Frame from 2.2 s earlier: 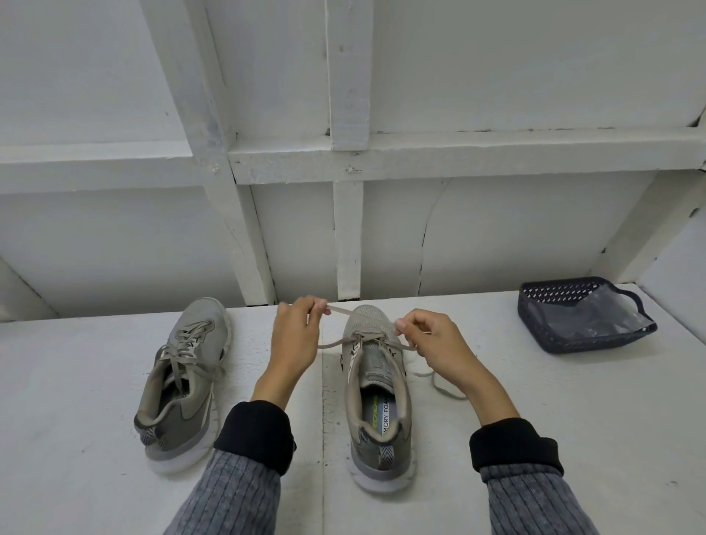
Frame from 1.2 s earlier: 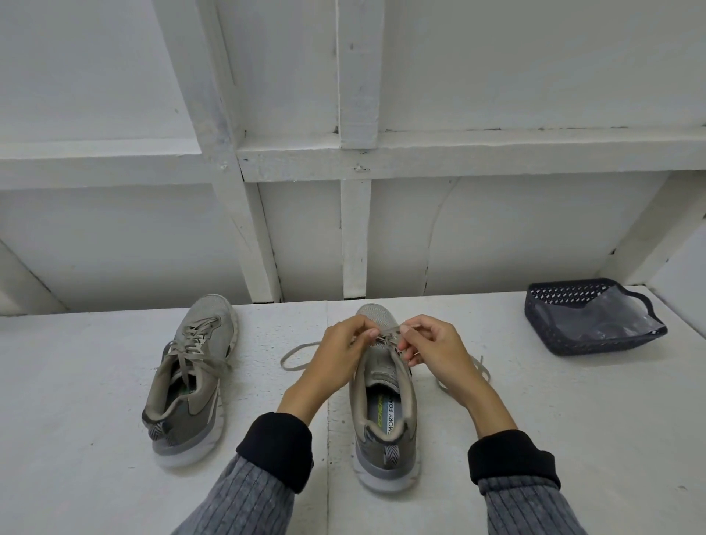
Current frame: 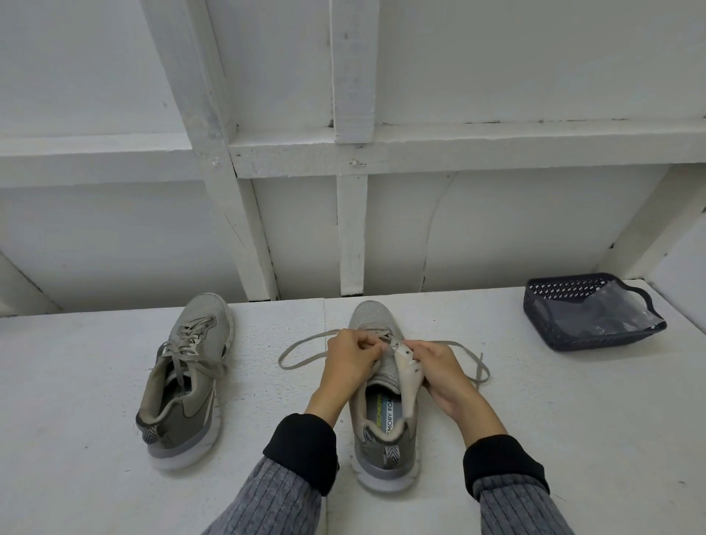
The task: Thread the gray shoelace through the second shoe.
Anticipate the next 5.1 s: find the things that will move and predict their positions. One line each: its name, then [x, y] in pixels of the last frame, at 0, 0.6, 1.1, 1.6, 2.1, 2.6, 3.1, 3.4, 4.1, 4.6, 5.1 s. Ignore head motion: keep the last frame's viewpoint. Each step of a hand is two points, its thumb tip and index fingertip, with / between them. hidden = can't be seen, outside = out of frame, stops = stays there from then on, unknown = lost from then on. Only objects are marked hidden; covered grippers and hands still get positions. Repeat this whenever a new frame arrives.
gray shoelace: [384, 340] [385, 340] [398, 339] [406, 342] [407, 341] [390, 340] [409, 338] [403, 341] [397, 343] [417, 346] [401, 345]
left hand: [382, 344]/[387, 347] [384, 344]/[385, 356] [380, 335]/[385, 336] [376, 338]/[382, 339] [378, 336]/[382, 342] [326, 317]/[332, 311] [380, 349]/[363, 337] [367, 366]/[349, 344] [368, 370]/[363, 355] [369, 367]/[367, 342] [374, 364]/[366, 340]
right hand: [411, 349]/[394, 346] [406, 346]/[391, 348] [430, 336]/[426, 336] [437, 339]/[434, 328] [465, 341]/[459, 344] [408, 338]/[404, 343] [431, 328]/[426, 329] [418, 329]/[411, 346] [399, 346]/[391, 340] [423, 378]/[430, 393] [414, 346]/[409, 343]

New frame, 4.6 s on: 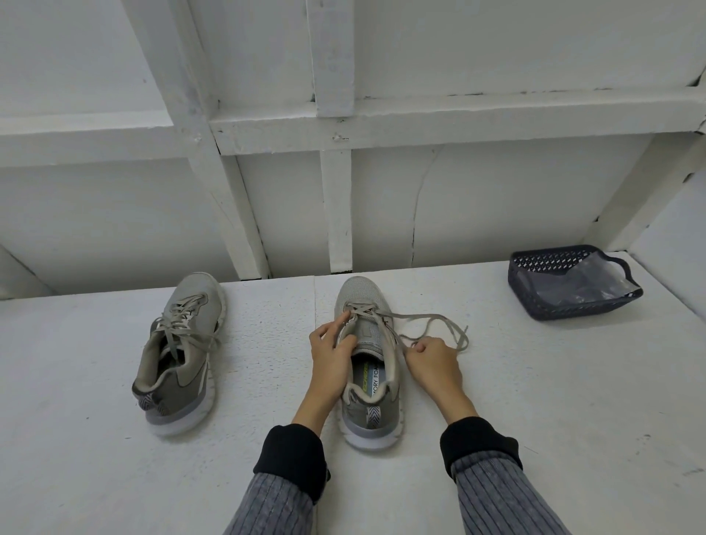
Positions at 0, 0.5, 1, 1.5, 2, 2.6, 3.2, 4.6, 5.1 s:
gray shoelace: [403, 318] [388, 317] [383, 307] [376, 316] [356, 313] [356, 304] [357, 305] [365, 306] [382, 308]
left hand: [356, 337]/[354, 315] [360, 334]/[353, 313] [348, 290]/[366, 301] [356, 297]/[372, 300] [333, 290]/[337, 310] [330, 275]/[320, 293] [310, 289]/[314, 301] [338, 293]/[349, 307] [326, 301]/[332, 307]
right hand: [408, 348]/[414, 361] [400, 318]/[396, 315] [401, 271]/[395, 291] [384, 294]/[377, 310] [370, 302]/[361, 298] [357, 284]/[351, 304] [392, 275]/[381, 289] [376, 278]/[376, 300] [421, 281]/[413, 296]

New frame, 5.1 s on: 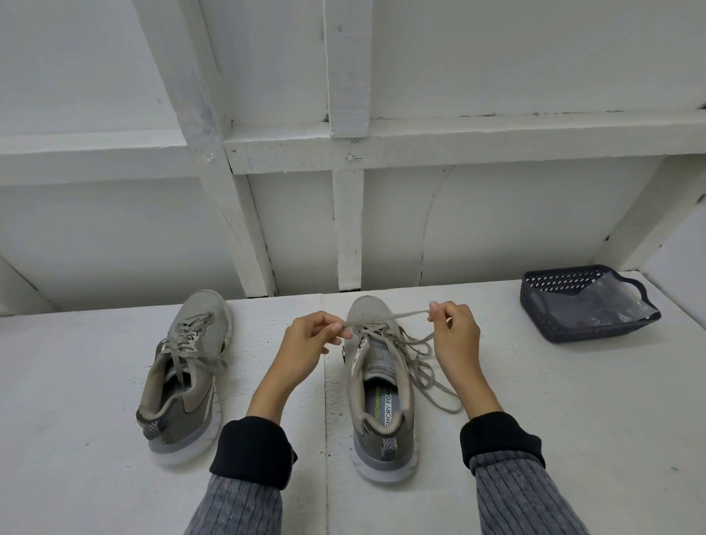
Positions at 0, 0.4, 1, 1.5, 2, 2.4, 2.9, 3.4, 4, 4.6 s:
gray shoelace: [395, 331] [366, 329] [367, 332] [367, 333] [364, 330] [350, 337] [365, 333] [375, 332] [375, 332] [361, 337]
left hand: [338, 323]/[343, 329] [360, 321]/[360, 324] [342, 344]/[358, 341] [341, 348]/[360, 342] [352, 332]/[359, 335] [283, 340]/[283, 345] [346, 328]/[344, 338] [357, 328]/[361, 329] [354, 331]/[362, 323] [320, 335]/[320, 319]
right hand: [435, 303]/[427, 318] [368, 322]/[361, 316] [373, 331]/[370, 333] [372, 334]/[368, 337] [364, 332]/[357, 336] [371, 338]/[375, 346] [376, 329]/[378, 342] [391, 311]/[382, 321] [400, 307]/[397, 318] [382, 325]/[395, 317]

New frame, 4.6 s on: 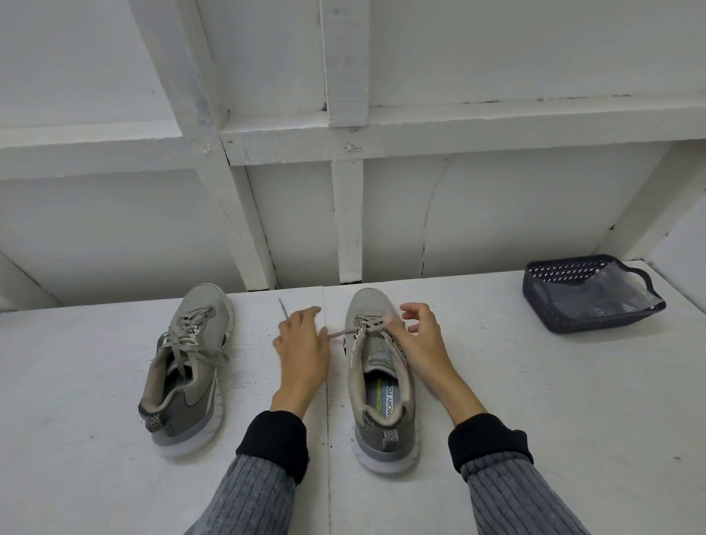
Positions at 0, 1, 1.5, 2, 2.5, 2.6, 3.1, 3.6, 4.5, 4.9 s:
gray shoelace: [362, 329] [366, 325] [357, 323] [353, 325] [382, 327] [382, 327] [378, 324] [374, 319] [386, 320] [382, 320]
left hand: [321, 327]/[321, 312] [346, 332]/[356, 352] [334, 310]/[333, 313] [317, 305]/[322, 307] [374, 318]/[378, 315] [371, 319]/[378, 314] [379, 320]/[381, 316] [311, 321]/[315, 322] [366, 290]/[380, 287] [357, 296]/[362, 321]
right hand: [383, 317]/[396, 309] [390, 345]/[398, 347] [388, 344]/[397, 346] [385, 341]/[396, 345] [411, 320]/[400, 339] [407, 316]/[395, 332] [381, 316]/[379, 312] [434, 291]/[433, 294] [388, 301]/[392, 296] [406, 307]/[406, 298]

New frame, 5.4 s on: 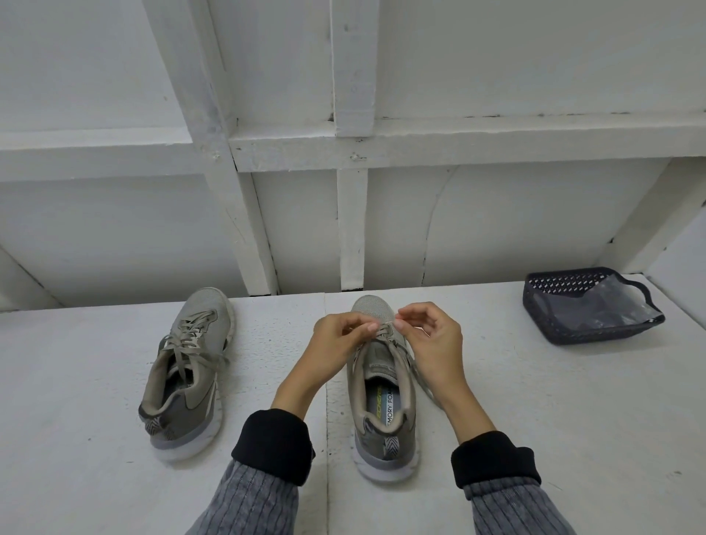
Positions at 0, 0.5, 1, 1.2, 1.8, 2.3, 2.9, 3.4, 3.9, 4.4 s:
gray shoelace: [386, 331] [386, 336] [385, 334] [384, 333] [407, 348] [410, 353] [415, 345] [417, 357] [414, 357] [405, 346]
left hand: [375, 323]/[382, 326] [378, 329]/[380, 327] [386, 342]/[389, 345] [391, 340]/[393, 344] [376, 350]/[357, 341] [369, 355]/[367, 336] [359, 356]/[364, 335] [357, 358]/[368, 335] [358, 357]/[369, 334] [365, 344]/[366, 339]
right hand: [393, 321]/[399, 312] [392, 344]/[395, 340] [406, 353]/[395, 348] [404, 345]/[392, 346] [451, 339]/[447, 339] [446, 355]/[442, 345] [450, 318]/[440, 325] [434, 357]/[431, 371] [436, 355]/[437, 362] [422, 333]/[416, 335]

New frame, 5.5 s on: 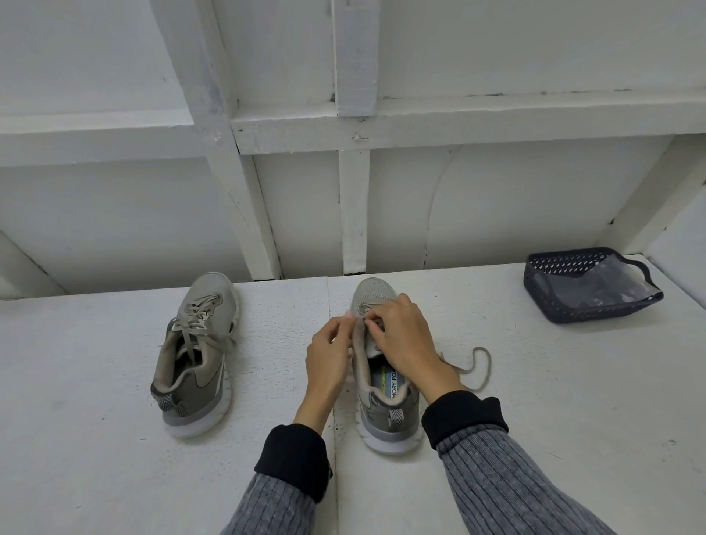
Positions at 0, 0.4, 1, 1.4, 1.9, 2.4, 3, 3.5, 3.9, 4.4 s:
gray shoelace: [367, 314] [374, 313] [377, 314] [368, 318] [382, 314] [379, 313] [379, 314] [379, 314] [382, 314] [383, 306]
left hand: [351, 313]/[364, 320] [330, 313]/[345, 321] [350, 320]/[353, 321] [294, 332]/[298, 334] [345, 317]/[351, 327] [355, 317]/[361, 321] [351, 319]/[361, 329] [336, 295]/[354, 306] [362, 300]/[377, 296] [378, 303]/[373, 295]
right hand: [367, 316]/[364, 316] [382, 320]/[383, 306] [393, 319]/[392, 301] [394, 320]/[393, 302] [416, 310]/[417, 308] [397, 330]/[403, 335] [408, 321]/[402, 327] [417, 316]/[413, 317] [417, 307]/[414, 308] [391, 299]/[397, 300]

